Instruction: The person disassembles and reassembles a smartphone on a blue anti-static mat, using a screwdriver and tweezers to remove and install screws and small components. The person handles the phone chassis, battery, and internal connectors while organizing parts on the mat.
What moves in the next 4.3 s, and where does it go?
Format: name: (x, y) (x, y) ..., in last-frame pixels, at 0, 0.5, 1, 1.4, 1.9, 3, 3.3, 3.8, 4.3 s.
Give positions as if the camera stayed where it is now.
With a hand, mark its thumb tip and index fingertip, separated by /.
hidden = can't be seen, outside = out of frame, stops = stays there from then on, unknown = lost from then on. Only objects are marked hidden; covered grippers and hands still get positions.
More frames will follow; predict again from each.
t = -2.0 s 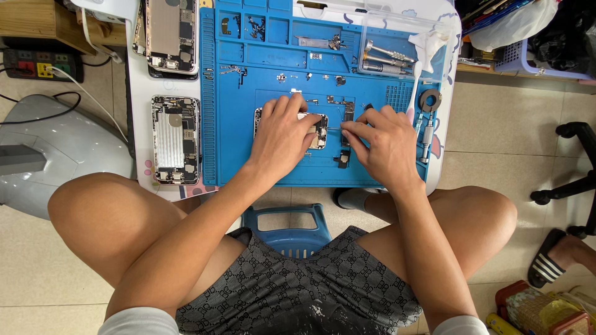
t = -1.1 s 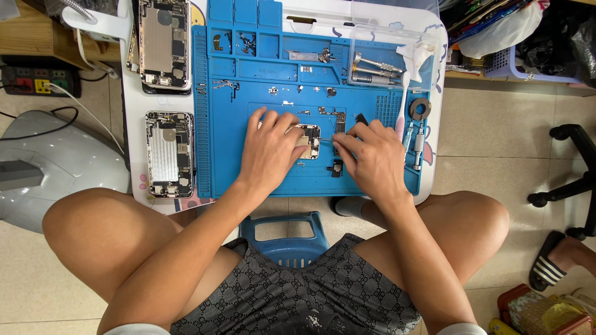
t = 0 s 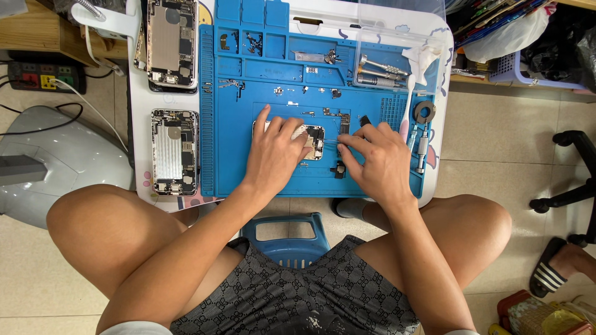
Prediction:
metal tweezers: (345, 142) (346, 143) (350, 142) (353, 140) (360, 137) (359, 140) (354, 140) (360, 140) (349, 147)
left hand: (309, 147)/(304, 138) (309, 147)/(303, 139) (309, 141)/(302, 140) (307, 141)/(302, 141) (313, 155)/(320, 147) (311, 144)/(315, 142) (313, 142)/(319, 140) (313, 143)/(314, 144) (313, 143)/(313, 142)
right hand: (342, 142)/(341, 140) (343, 143)/(343, 141) (347, 141)/(347, 140) (351, 138)/(352, 137) (357, 135)/(358, 135) (351, 138)/(352, 136) (351, 139)/(352, 137) (352, 139)/(352, 137) (340, 143)/(342, 145)

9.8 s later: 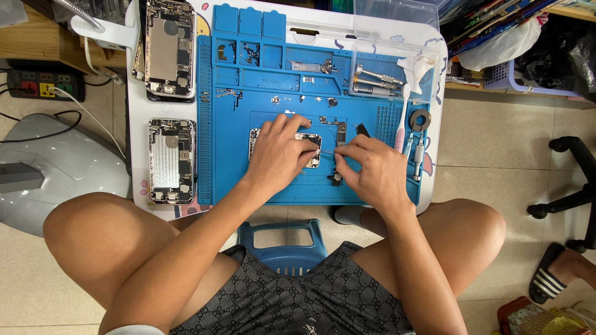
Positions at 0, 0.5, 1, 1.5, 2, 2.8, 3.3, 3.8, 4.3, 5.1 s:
gold phone chassis without logic board: (285, 149) (285, 149) (285, 149) (285, 149) (285, 148) (308, 168) (333, 186) (331, 186) (328, 184) (324, 183)
metal tweezers: (343, 154) (343, 154) (372, 141) stops
left hand: (312, 152)/(312, 151) (312, 151)/(312, 152) (312, 150)/(311, 152) (311, 153)/(312, 138) (312, 151)/(313, 135) (335, 137)/(345, 126) (334, 154)/(338, 145) (332, 153)/(335, 147) (322, 152)/(329, 143) (320, 152)/(327, 142)
right hand: (337, 151)/(337, 153) (337, 152)/(338, 152) (365, 138)/(367, 136) (373, 140)/(378, 137) (331, 155)/(336, 153) (343, 142)/(345, 140) (349, 158)/(341, 148) (343, 155)/(337, 148) (342, 153)/(333, 147) (339, 153)/(332, 146)

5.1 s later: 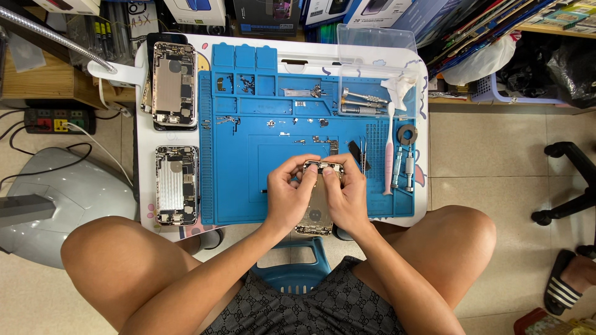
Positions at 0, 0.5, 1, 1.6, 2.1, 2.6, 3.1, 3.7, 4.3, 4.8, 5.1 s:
left hand: (313, 170)/(319, 161) (313, 168)/(318, 160) (314, 169)/(320, 164) (316, 168)/(322, 164) (319, 169)/(325, 163) (310, 157)/(315, 151) (311, 169)/(318, 160) (316, 174)/(318, 162) (318, 171)/(322, 162) (311, 168)/(318, 162) (312, 168)/(318, 161)

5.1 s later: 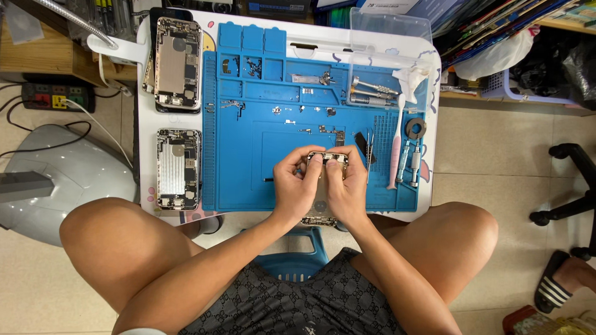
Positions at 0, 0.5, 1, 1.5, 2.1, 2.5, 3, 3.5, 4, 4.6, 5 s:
right hand: (333, 164)/(325, 157) (336, 158)/(327, 155) (331, 161)/(326, 162) (331, 157)/(326, 159) (330, 157)/(327, 159) (328, 157)/(325, 159) (326, 159)/(322, 160) (332, 155)/(318, 152) (330, 155)/(318, 146) (332, 157)/(320, 150) (332, 159)/(320, 152)

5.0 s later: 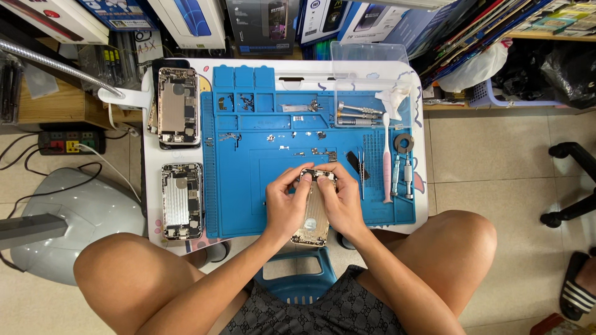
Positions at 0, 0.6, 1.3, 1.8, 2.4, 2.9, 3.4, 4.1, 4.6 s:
gold phone chassis without logic board: (314, 207) (310, 205) (268, 175) (284, 180) stops
teal precision screwdriver: (396, 175) (396, 175) (396, 175) (396, 175) (396, 175) (396, 175) (397, 176) (409, 190) (406, 177)
left hand: (308, 177)/(313, 165) (308, 177)/(313, 167) (286, 160)/(293, 156) (310, 170)/(313, 169) (310, 167)/(309, 169) (319, 176)/(317, 176) (296, 188)/(295, 193) (289, 206)/(289, 217) (297, 203)/(294, 210)
right hand: (324, 178)/(312, 173) (322, 177)/(313, 170) (372, 155)/(365, 153) (373, 162)/(371, 160) (385, 161)/(389, 158) (411, 157)/(413, 156) (399, 174)/(402, 178) (413, 176)/(412, 178) (405, 173)/(407, 171)

